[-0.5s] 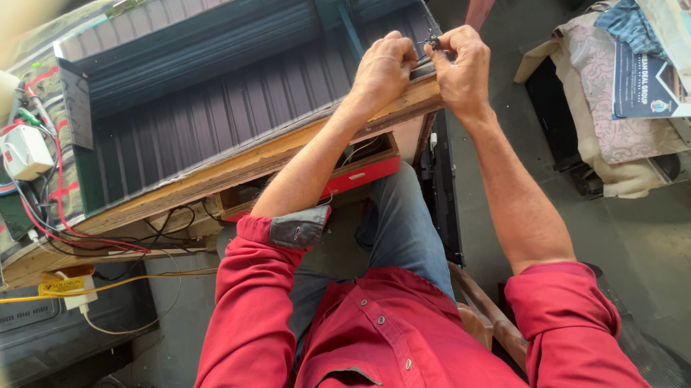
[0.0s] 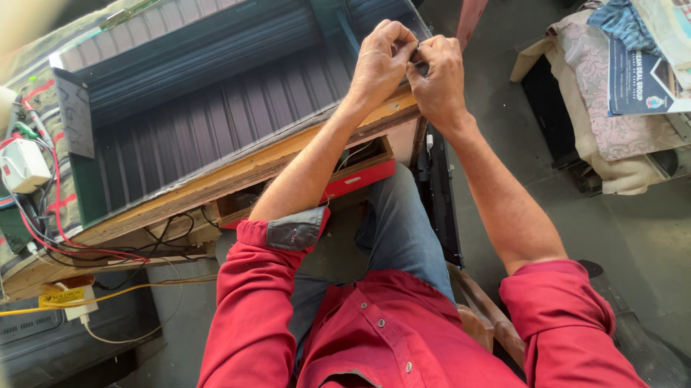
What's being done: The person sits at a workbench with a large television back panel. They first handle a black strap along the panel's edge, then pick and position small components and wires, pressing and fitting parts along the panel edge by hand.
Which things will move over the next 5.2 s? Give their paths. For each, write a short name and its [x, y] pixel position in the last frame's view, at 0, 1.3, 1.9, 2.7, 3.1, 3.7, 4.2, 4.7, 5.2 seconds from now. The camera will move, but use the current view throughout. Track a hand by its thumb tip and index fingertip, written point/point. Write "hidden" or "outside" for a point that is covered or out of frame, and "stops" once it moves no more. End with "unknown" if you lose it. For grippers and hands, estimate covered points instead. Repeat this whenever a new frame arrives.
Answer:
black adhesive strip: [417, 56] [432, 46] [438, 48] [449, 42] [441, 50] [453, 38] [447, 46] [456, 37] [461, 35]
left hand: [413, 44]/[409, 45] [423, 48]/[424, 44] [429, 47]/[425, 45] [432, 55]/[432, 52] [436, 43]/[432, 41] [435, 50]/[435, 48] [445, 38]/[440, 37] [440, 48]/[440, 43] [449, 43]/[443, 38]
right hand: [408, 67]/[414, 61] [426, 53]/[434, 51] [431, 57]/[436, 52] [445, 41]/[451, 45] [428, 61]/[435, 50] [447, 39]/[454, 41] [438, 52]/[441, 49] [449, 38]/[456, 39] [456, 37]/[456, 40]

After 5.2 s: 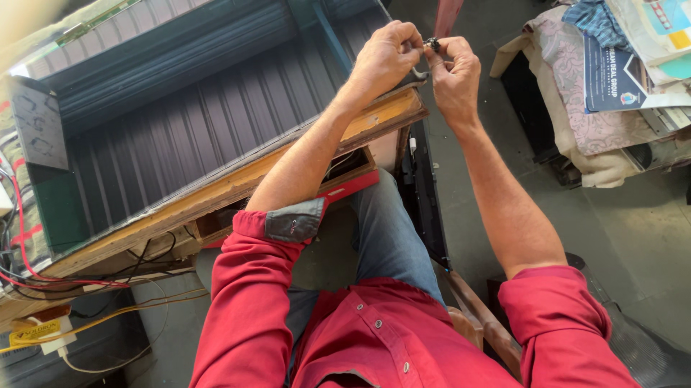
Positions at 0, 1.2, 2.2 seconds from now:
left hand: [421, 52]/[415, 47] [409, 50]/[413, 48] [404, 89]/[402, 74]

